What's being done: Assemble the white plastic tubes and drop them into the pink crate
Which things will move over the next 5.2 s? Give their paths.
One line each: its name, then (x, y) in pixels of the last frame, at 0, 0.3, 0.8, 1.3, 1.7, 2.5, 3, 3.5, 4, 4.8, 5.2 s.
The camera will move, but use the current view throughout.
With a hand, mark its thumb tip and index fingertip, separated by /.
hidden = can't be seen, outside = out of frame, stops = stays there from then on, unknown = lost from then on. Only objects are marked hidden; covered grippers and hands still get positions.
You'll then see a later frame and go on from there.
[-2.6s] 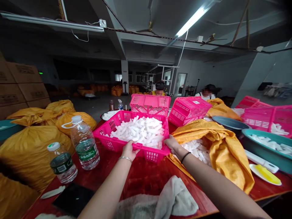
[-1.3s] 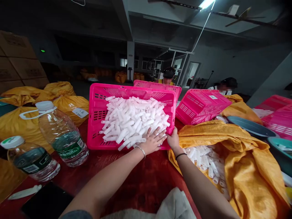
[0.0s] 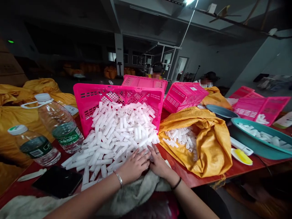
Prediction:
white plastic tube: hidden hidden hidden (157, 182) (158, 199) outside outside hidden hidden hidden hidden
small white plastic insert: hidden hidden hidden (177, 181) (182, 197) (172, 211) (173, 217) hidden hidden hidden hidden
small white plastic insert: hidden hidden hidden hidden hidden hidden hidden hidden (169, 167) (169, 195) (168, 190)
left hand: (145, 168)/(150, 162) (151, 185)/(157, 177) (149, 169)/(155, 168) (157, 189)/(149, 176) (159, 204)/(151, 193) (158, 212)/outside outside unknown
right hand: (151, 163)/(148, 148) (182, 136)/(186, 132) (171, 151)/(167, 142) (176, 182)/(175, 176) (187, 202)/(182, 192) outside/(175, 218) outside (169, 160)/(165, 153) (169, 172)/(167, 158) (170, 197)/(165, 196) (173, 191)/(169, 191)

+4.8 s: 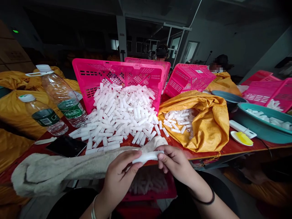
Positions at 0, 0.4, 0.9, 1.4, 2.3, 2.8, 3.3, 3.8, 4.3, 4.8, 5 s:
white plastic tube: (143, 158) (145, 158) (145, 167) (148, 166) (137, 180) hidden hidden hidden hidden hidden hidden
white plastic tube: hidden hidden hidden hidden hidden hidden (134, 148) (143, 159) (147, 167) hidden hidden
small white plastic insert: hidden hidden hidden hidden hidden (162, 136) (163, 141) (153, 156) (155, 161) hidden hidden
left hand: (138, 163)/(141, 155) (137, 167)/(142, 159) (144, 170)/(146, 166) (146, 174)/(149, 162) (135, 186)/(139, 174) (114, 147)/(118, 147) (131, 151)/(129, 144) (134, 168)/(141, 164) (143, 166)/(146, 169) (117, 138)/(118, 136) (117, 137)/(118, 138)
right hand: (157, 155)/(154, 156) (161, 150)/(158, 152) (159, 158)/(154, 163) (160, 156)/(156, 165) (173, 136)/(172, 137) (158, 137)/(161, 127) (160, 147)/(160, 135) (155, 155)/(151, 153) (156, 162)/(153, 169) unknown

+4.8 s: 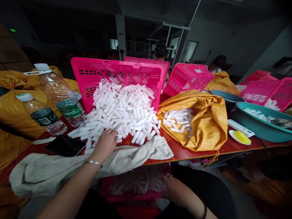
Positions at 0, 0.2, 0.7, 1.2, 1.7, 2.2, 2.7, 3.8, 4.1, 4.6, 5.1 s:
white plastic tube: hidden hidden (136, 143) (145, 157) (148, 160) (159, 173) hidden hidden hidden hidden hidden
small white plastic insert: hidden hidden (160, 138) (159, 152) (158, 153) hidden hidden hidden hidden hidden hidden
white plastic tube: hidden hidden hidden hidden hidden hidden (128, 141) (153, 169) (157, 182) hidden hidden
left hand: (116, 136)/(117, 135) (116, 136)/(118, 136) (133, 144)/(131, 137) (137, 163)/(144, 165) (143, 159)/(143, 165) (123, 147)/(123, 140) (130, 143)/(128, 138) (148, 167)/(153, 169) (150, 190)/(157, 179) (134, 185)/(138, 176) (140, 185)/(141, 176)

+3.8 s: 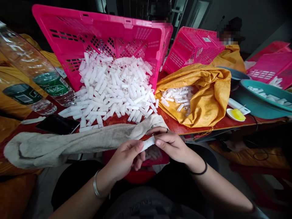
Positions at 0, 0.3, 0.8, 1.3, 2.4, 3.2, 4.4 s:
white plastic tube: (147, 144) (152, 155) hidden hidden hidden hidden hidden
white plastic tube: hidden hidden hidden hidden (100, 121) (134, 135) (138, 142)
left hand: (143, 143)/(148, 144) (144, 161)/(151, 152) (131, 158)/(135, 151) (137, 158)/(137, 150) (102, 125)/(101, 118) (129, 139)/(134, 129) (133, 144)/(140, 148)
right hand: (157, 142)/(151, 148) (161, 149)/(156, 157) (169, 142)/(171, 146) (145, 155)/(147, 155) (164, 105)/(163, 103) (150, 132)/(145, 127) (149, 138)/(142, 137)

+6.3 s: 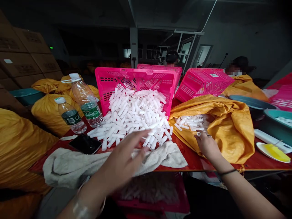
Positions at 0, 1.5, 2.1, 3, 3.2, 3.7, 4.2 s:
white plastic tube: (154, 127) (160, 161) (155, 165) (159, 167) (161, 163) (165, 180) hidden
small white plastic insert: (199, 134) (176, 158) (170, 160) (168, 162) hidden hidden hidden
left hand: (142, 149)/(141, 136) (149, 166)/(158, 163) (152, 171)/(153, 164) (159, 175)/(158, 164) (154, 171)/(158, 161) (159, 189)/(160, 172) (122, 148)/(127, 141)
right hand: (197, 135)/(197, 131) (177, 163)/(179, 153) (172, 163)/(176, 161) (169, 157)/(168, 167) (169, 157)/(170, 169) (175, 170)/(177, 187) (173, 180)/(174, 184)

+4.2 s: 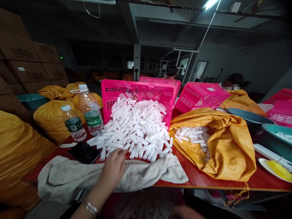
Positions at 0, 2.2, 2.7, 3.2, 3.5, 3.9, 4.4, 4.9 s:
white plastic tube: hidden hidden hidden hidden (121, 145) (143, 158) (153, 166) (157, 183)
small white plastic insert: hidden hidden hidden hidden hidden (163, 155) (163, 159) (165, 180)

